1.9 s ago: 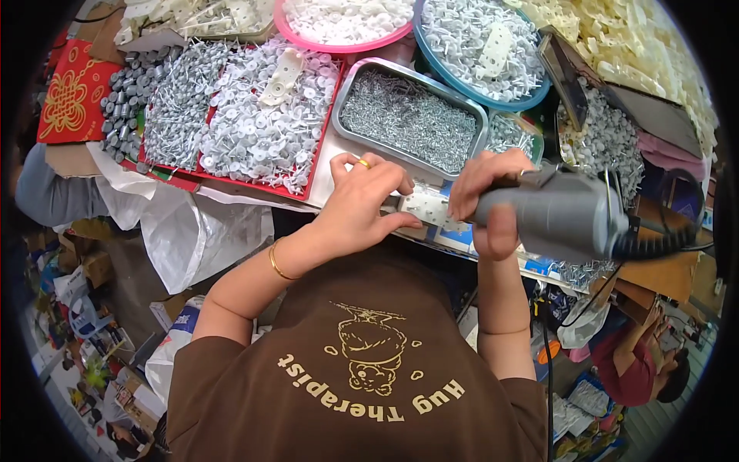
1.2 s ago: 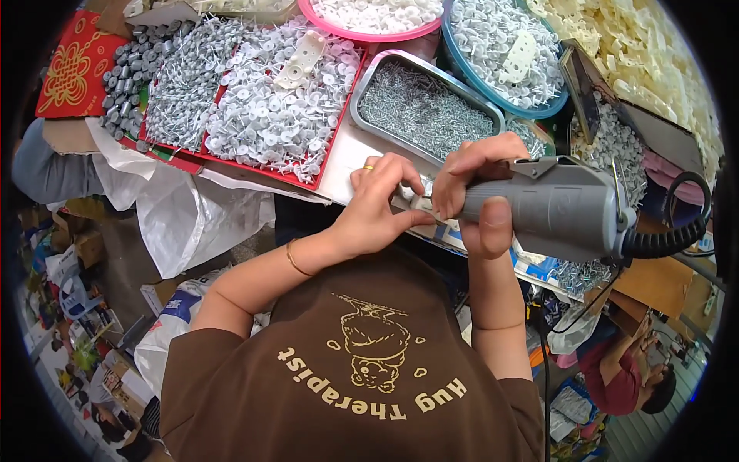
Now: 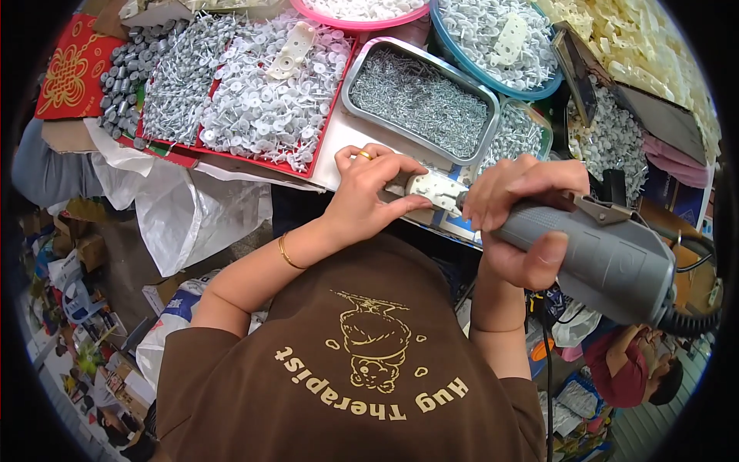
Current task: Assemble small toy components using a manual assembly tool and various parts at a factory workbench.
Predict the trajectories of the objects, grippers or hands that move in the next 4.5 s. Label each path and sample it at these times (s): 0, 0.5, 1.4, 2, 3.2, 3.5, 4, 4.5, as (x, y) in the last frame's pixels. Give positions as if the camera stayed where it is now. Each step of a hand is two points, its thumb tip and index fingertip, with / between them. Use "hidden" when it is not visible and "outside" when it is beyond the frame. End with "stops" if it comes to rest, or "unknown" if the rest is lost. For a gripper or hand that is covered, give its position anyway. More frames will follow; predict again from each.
grey electric screwdriver: (581, 253) (573, 224) (580, 245) (525, 200) (521, 179) (531, 216) (562, 229) (623, 163)
white plastic toy gearbox: (439, 191) (433, 188) (431, 184) (422, 188) (424, 190) (421, 187) (443, 190) (436, 199)
left hand: (426, 206)/(419, 174) (427, 208)/(421, 176) (419, 202)/(413, 189) (414, 204)/(413, 194) (425, 207)/(420, 176) (423, 206)/(421, 176) (429, 204)/(428, 170) (406, 201)/(426, 177)
right hand: (542, 232)/(517, 169) (592, 339)/(498, 145) (601, 371)/(525, 158) (546, 276)/(441, 105) (477, 212)/(430, 138) (502, 250)/(434, 166) (530, 277)/(489, 188) (642, 167)/(615, 129)

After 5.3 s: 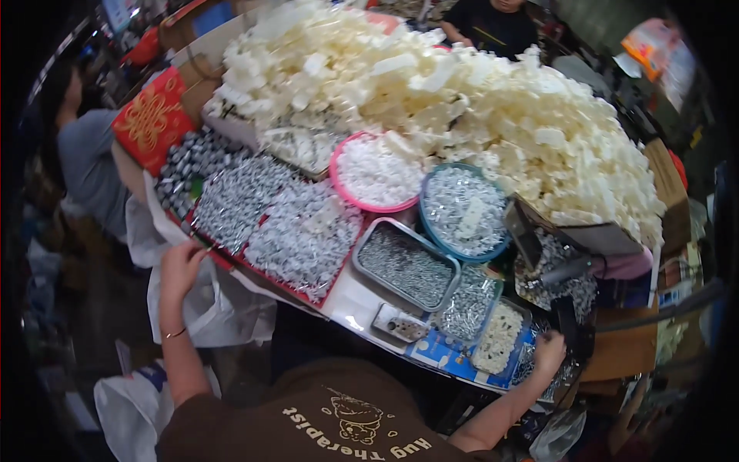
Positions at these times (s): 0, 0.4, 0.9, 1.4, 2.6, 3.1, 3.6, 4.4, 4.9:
thin metal axle: hidden hidden hidden (455, 321) (431, 336) (415, 341) stops
small pinion shaft: hidden hidden hidden hidden hidden hidden hidden (475, 312) (405, 321)
left hand: (201, 255)/(198, 250) (310, 163)/(304, 157) (300, 148)/(293, 139) (404, 347)/(409, 328) (399, 341)/(402, 333) (402, 343)/(403, 333) (403, 342)/(406, 333) (319, 231)/(319, 227) (323, 231)/(322, 226)
right hand: (540, 336)/(546, 333) (529, 348)/(534, 346) (544, 320)/(547, 321) (473, 312)/(469, 316) (441, 333)/(441, 338) (429, 340)/(432, 342) (436, 337)/(446, 333) (474, 312)/(480, 315) (414, 326)/(416, 321)

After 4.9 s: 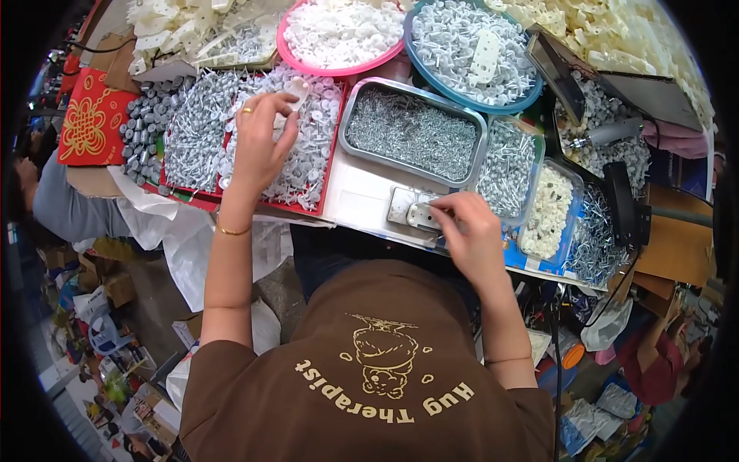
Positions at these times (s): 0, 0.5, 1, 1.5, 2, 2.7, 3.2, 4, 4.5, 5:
small pinion shaft: (428, 206) (461, 187) (447, 206) (446, 207) hidden hidden hidden hidden hidden hidden
white gear on shaft: (291, 111) (388, 186) (441, 201) (442, 203) (442, 201) hidden hidden hidden hidden hidden
small white plastic gear: hidden hidden hidden hidden hidden (323, 51) (395, 141) (402, 170) (432, 209) hidden
pale grey gear on shaft: hidden hidden hidden hidden hidden (478, 75) (423, 137) (412, 170) (435, 213) hidden
left hand: (294, 121)/(290, 115) (377, 190)/(381, 178) (433, 215)/(431, 210) (431, 214)/(431, 210) (432, 216)/(430, 210) (317, 50)/(316, 49) (382, 138)/(388, 134) (385, 160)/(394, 158) (425, 213)/(420, 206) (434, 211)/(426, 204)
right hand: (442, 210)/(443, 203) (459, 204)/(459, 194) (453, 213)/(458, 211) (456, 210)/(459, 209) (447, 216)/(453, 202) (470, 80)/(483, 85) (439, 139)/(437, 137) (415, 163)/(418, 159) (413, 141)/(415, 134) (417, 141)/(423, 136)

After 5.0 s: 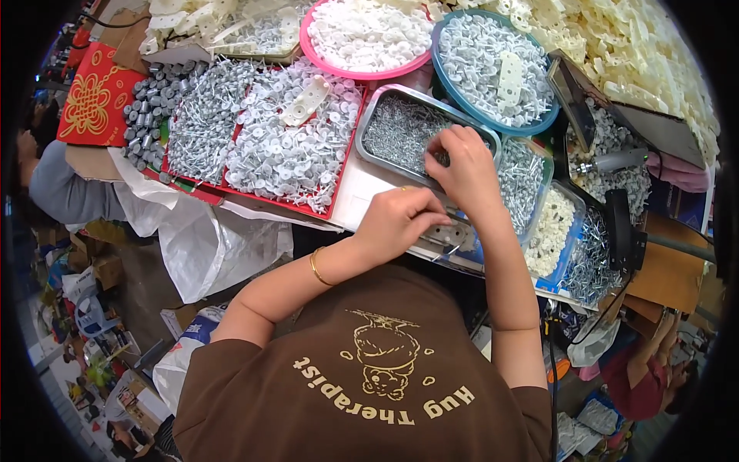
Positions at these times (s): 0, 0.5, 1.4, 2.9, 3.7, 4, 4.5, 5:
white gear with metal pin: hidden hidden hidden hidden hidden (572, 168) (566, 179) (452, 235)
small pinion shaft: hidden hidden hidden hidden hidden (194, 111) (296, 151) (378, 212)
left hand: (443, 223)/(435, 216) (444, 232)/(442, 219) (274, 42)/(266, 39) (425, 246)/(425, 241) (203, 119)/(197, 111) (194, 116)/(192, 109) (315, 151)/(312, 142) (358, 165)/(364, 157)
right hand: (431, 152)/(437, 149) (449, 151)/(452, 143) (452, 152)/(457, 148) (445, 237)/(437, 213) (481, 200)/(484, 188) (574, 167)/(580, 170) (578, 168)/(577, 169) (456, 241)/(464, 229)

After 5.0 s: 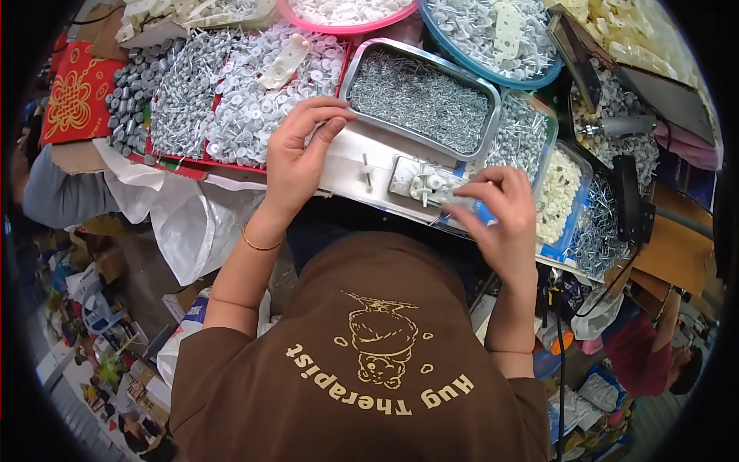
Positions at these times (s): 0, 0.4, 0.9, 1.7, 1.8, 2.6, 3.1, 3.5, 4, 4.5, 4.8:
white gear with metal pin: (450, 196) (427, 199) (431, 197) (425, 185) (430, 185) (471, 194) (469, 194) (467, 195) (464, 195) (435, 186) (436, 193)
small pinion shaft: (367, 173) (380, 172) (378, 164) hidden hidden hidden (383, 160) (395, 166) (397, 168) (419, 180) hidden
left hand: (343, 123)/(350, 114) (377, 176)/(375, 161) (377, 178)/(376, 160) (397, 225)/(410, 208) (399, 225)/(411, 208) (398, 191)/(399, 163) (377, 171)/(389, 155) (384, 181)/(393, 166) (386, 181)/(392, 168) (407, 184)/(413, 175) (418, 204)/(422, 200)
right hand: (454, 204)/(463, 189) (432, 208)/(432, 199) (434, 201)/(442, 199) (440, 198)/(437, 175) (441, 199)/(437, 174) (467, 195)/(472, 185) (442, 177)/(447, 166) (430, 185)/(438, 176) (468, 198)/(473, 188) (443, 198)/(449, 191) (446, 194)/(450, 187)

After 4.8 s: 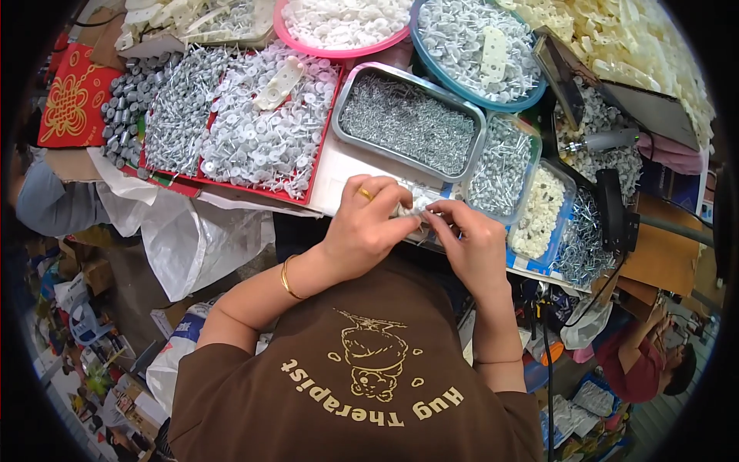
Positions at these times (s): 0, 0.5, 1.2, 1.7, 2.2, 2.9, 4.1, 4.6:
white gearbox base shell: (418, 211) (418, 211) (418, 211) (418, 211) hidden hidden (433, 218) (435, 216)
white perforated gearbox cover: (493, 54) (500, 51) (487, 116) (508, 177) (519, 226) (471, 249) (434, 209) (435, 210)
grey metal flywheel: hidden hidden (142, 129) (307, 125) (447, 219) (445, 214) hidden hidden
left hand: (405, 225)/(410, 220) (354, 165)/(344, 148) (151, 129)/(143, 135) (305, 144)/(296, 111) (444, 233)/(455, 207) (437, 229)/(446, 208) (411, 231)/(416, 188) (410, 228)/(415, 198)
right hand: (433, 214)/(437, 207) (497, 64)/(521, 51) (507, 141)/(511, 120) (500, 183)/(520, 162) (478, 204)/(482, 199) (449, 233)/(454, 219) (435, 232)/(444, 197) (441, 232)/(450, 200)

